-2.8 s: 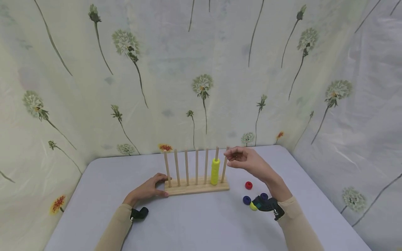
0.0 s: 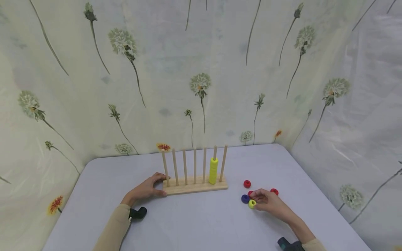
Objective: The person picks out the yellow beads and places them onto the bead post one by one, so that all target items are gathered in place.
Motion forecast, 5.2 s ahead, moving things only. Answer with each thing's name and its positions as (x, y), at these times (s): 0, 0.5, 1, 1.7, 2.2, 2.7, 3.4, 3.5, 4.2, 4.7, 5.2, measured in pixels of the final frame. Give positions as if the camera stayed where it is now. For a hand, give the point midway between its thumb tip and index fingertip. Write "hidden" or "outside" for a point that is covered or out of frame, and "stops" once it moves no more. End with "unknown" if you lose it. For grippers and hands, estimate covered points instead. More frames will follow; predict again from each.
yellow bead: (252, 204) (251, 204) (251, 204) (250, 199) (244, 195) (236, 189) (229, 178) (229, 177) (228, 169) (226, 159) (222, 150)
right hand: (257, 198) (256, 201) (256, 201) (254, 195) (249, 191) (242, 186) (235, 176) (235, 175) (234, 167) (232, 157) (228, 148)

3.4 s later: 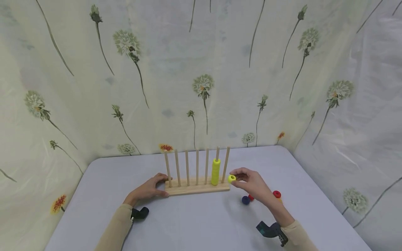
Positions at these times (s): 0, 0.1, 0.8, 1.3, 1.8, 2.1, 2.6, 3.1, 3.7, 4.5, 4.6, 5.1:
yellow bead: (232, 179) (231, 179) (231, 170) (228, 160) (225, 151) (223, 147) (221, 145) (219, 145) (218, 144) (217, 159) stops
right hand: (238, 177) (238, 177) (237, 168) (235, 159) (231, 150) (229, 146) (227, 144) stops

